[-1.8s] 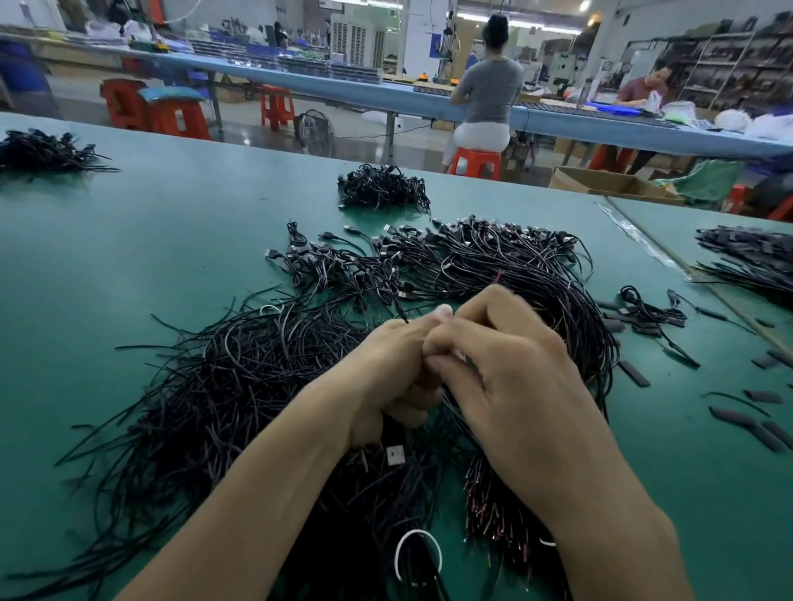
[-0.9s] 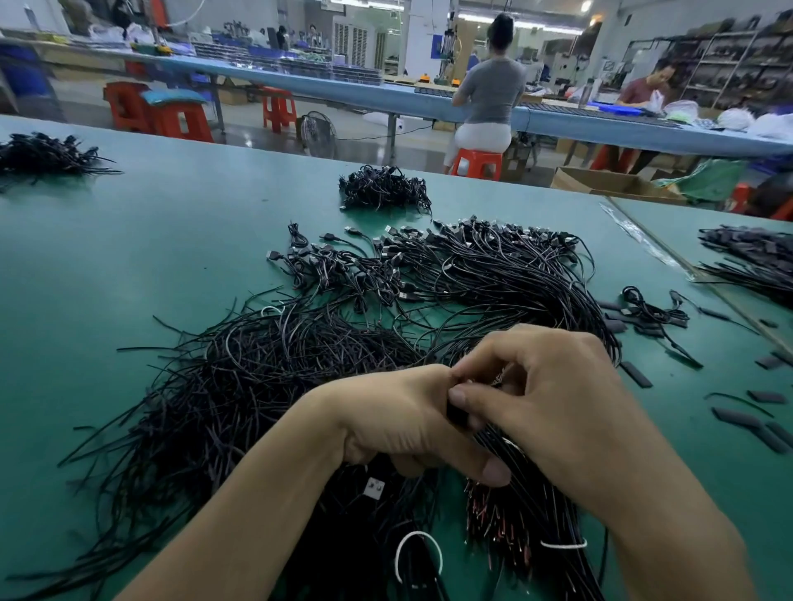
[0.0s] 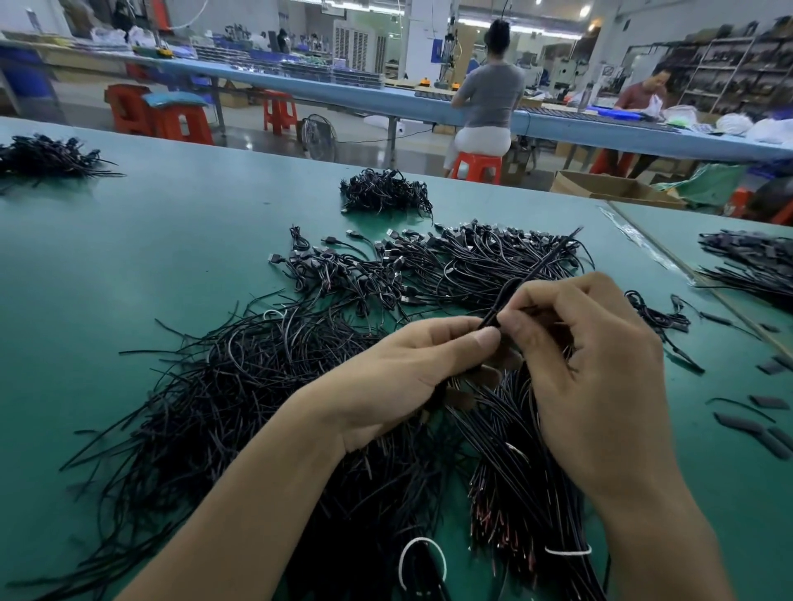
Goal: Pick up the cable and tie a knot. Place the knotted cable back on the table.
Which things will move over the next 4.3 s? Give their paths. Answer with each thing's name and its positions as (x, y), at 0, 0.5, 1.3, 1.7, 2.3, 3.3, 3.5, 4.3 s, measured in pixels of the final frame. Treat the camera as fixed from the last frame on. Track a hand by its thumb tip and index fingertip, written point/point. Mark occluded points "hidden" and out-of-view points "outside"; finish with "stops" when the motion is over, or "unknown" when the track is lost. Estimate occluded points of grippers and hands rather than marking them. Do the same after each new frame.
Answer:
black USB cable: (493, 317) (486, 302) (497, 327) (470, 316) (505, 313) (434, 295) (390, 246) hidden
left hand: (501, 340)/(522, 353) (511, 336)/(501, 327) (530, 366)/(495, 300) (462, 313)/(460, 310) (526, 340)/(480, 316) (442, 319)/(430, 294) (397, 266)/(390, 242) (418, 287)/(388, 325)
right hand: (501, 317)/(498, 316) (496, 312)/(494, 315) (506, 307)/(498, 316) (480, 318)/(473, 333) (514, 305)/(505, 318) (480, 342)/(471, 349) (460, 381)/(461, 377) (488, 329)/(495, 359)

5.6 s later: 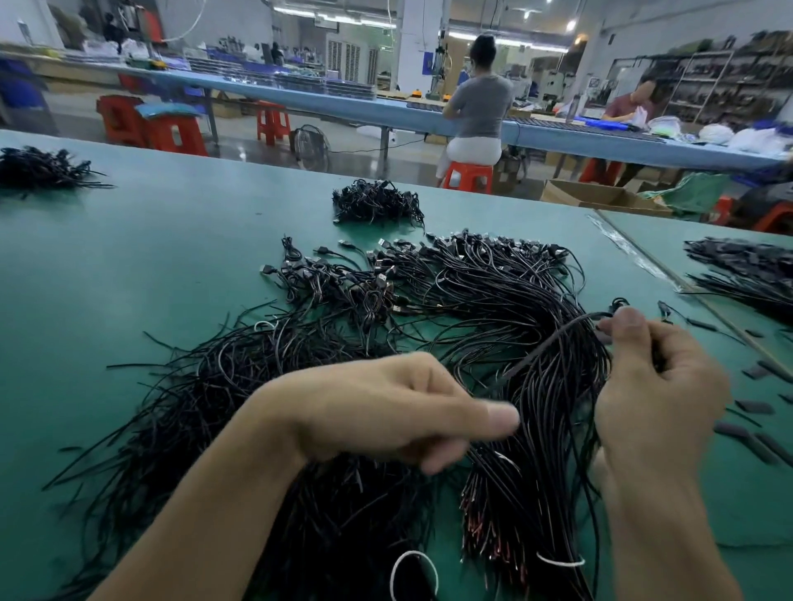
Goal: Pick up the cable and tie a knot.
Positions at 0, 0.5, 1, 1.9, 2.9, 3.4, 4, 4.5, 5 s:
black USB cable: (545, 344) (422, 380) (426, 378) (476, 354) (428, 315) (413, 344) (458, 391) (458, 403) (449, 389)
left hand: (518, 399)/(434, 456) (340, 240)/(394, 250) (336, 236)/(386, 232) (476, 308)/(465, 404) (444, 302)/(472, 324) (424, 255)/(404, 317) (485, 327)/(466, 411) (475, 320)/(424, 384) (461, 311)/(476, 411)
right hand: (630, 301)/(597, 324) (421, 406)/(425, 445) (454, 386)/(451, 420) (496, 331)/(482, 357) (438, 372)/(445, 412) (467, 327)/(446, 362) (464, 361)/(488, 378) (458, 360)/(473, 365) (452, 339)/(467, 353)

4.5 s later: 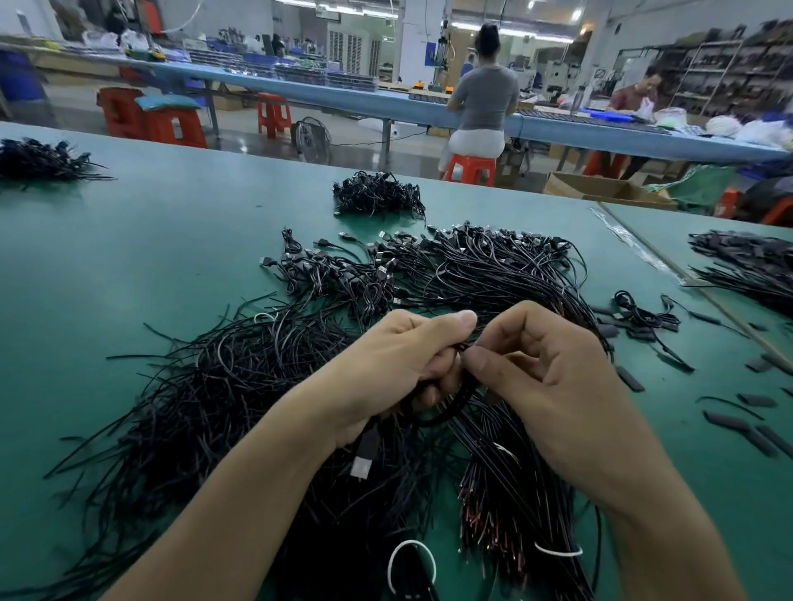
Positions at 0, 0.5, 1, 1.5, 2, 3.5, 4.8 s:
black USB cable: (456, 394) (446, 379) (400, 295) (409, 304) (462, 335) (408, 389) (453, 365)
left hand: (474, 311)/(421, 375) (460, 301)/(474, 402) (389, 246)/(402, 333) (400, 262)/(435, 338) (455, 283)/(496, 313) (451, 317)/(430, 386) (459, 307)/(470, 372)
right hand: (456, 351)/(471, 355) (449, 329)/(464, 344) (388, 425)/(413, 438) (460, 361)/(464, 374) (471, 343)/(444, 339) (433, 368)/(428, 367) (463, 368)/(463, 361)

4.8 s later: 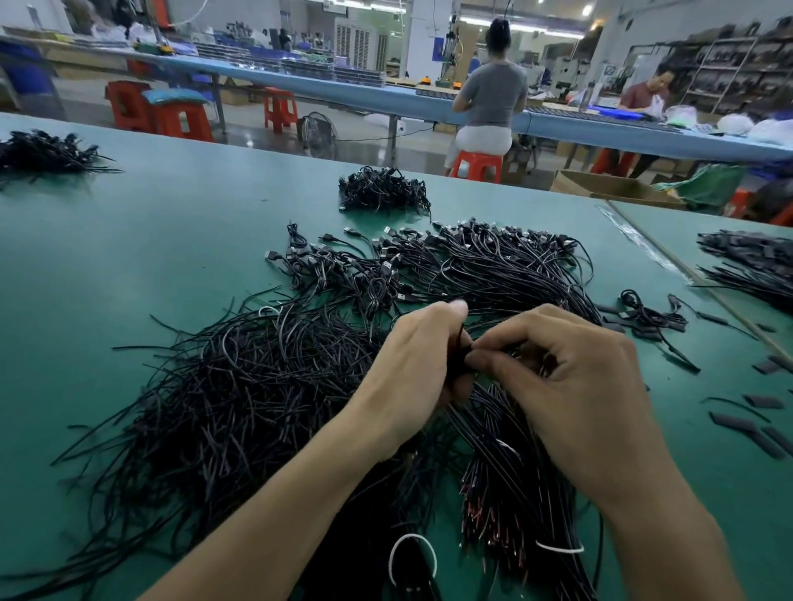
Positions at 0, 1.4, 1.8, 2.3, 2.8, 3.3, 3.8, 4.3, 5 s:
black USB cable: (458, 359) (493, 324) (468, 331) (489, 333) (463, 332) (493, 354) (492, 321) (474, 315) (382, 277)
left hand: (465, 301)/(476, 367) (496, 347)/(478, 334) (437, 288)/(466, 278) (515, 355)/(491, 319) (440, 311)/(461, 288) (508, 358)/(473, 319) (491, 343)/(478, 340) (491, 349)/(484, 308) (405, 289)/(376, 253)
right hand: (468, 363)/(469, 355) (489, 326)/(504, 326) (470, 334)/(490, 341) (494, 325)/(526, 336) (465, 345)/(494, 348) (508, 318)/(526, 336) (499, 302)/(523, 319) (459, 342)/(480, 344) (451, 381)/(453, 378)

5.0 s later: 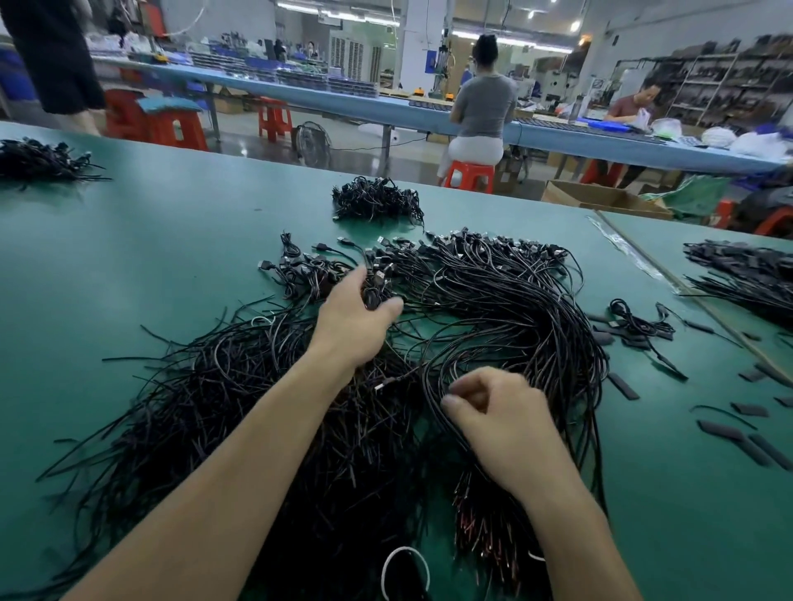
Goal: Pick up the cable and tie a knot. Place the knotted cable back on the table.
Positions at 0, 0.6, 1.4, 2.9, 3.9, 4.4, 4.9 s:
black USB cable: hidden (432, 365) (445, 343) (454, 378) (413, 329) (446, 391) (466, 390)
left hand: (397, 299)/(368, 263) (431, 377)/(460, 357) (437, 333)/(410, 342) (486, 320)/(469, 425) (451, 266)/(448, 340) (467, 325)/(457, 415) (468, 312)/(427, 388)
right hand: (442, 391)/(444, 388) (437, 365)/(435, 383) (468, 330)/(457, 304) (483, 344)/(488, 351) (466, 325)/(457, 376) (450, 367)/(450, 393) (464, 336)/(473, 347)

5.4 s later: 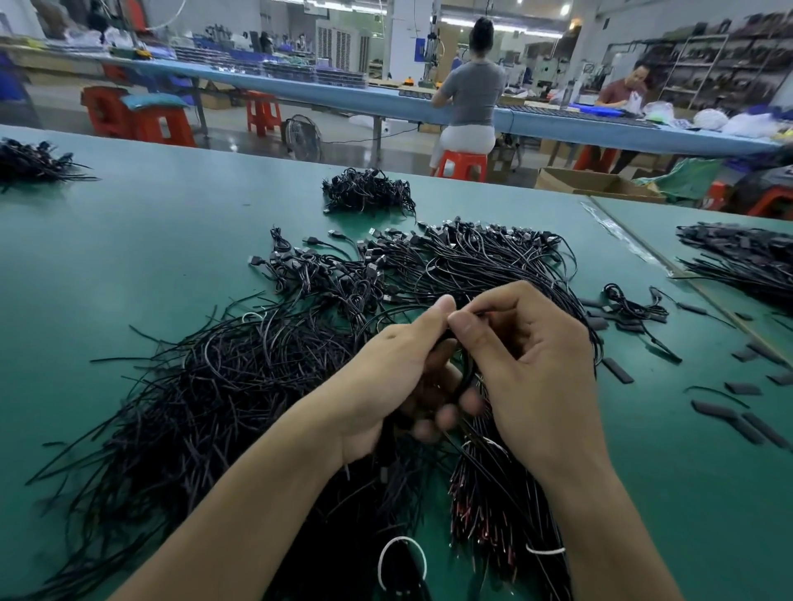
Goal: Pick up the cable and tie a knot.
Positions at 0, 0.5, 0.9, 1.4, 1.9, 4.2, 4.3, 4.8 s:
black USB cable: (456, 374) (363, 287) (371, 283) (387, 288) (454, 307) (398, 437) (397, 437) (402, 432)
left hand: (457, 294)/(478, 375) (342, 236)/(379, 296) (356, 239)/(382, 313) (375, 252)/(425, 296) (449, 269)/(478, 338) (462, 446)/(459, 398) (475, 448)/(486, 408) (498, 418)/(488, 385)
right hand: (456, 308)/(463, 320) (352, 436)/(373, 453) (374, 424)/(387, 443) (397, 401)/(415, 424) (569, 275)/(548, 289) (431, 367)/(421, 379) (424, 366)/(427, 380) (433, 351)/(422, 332)

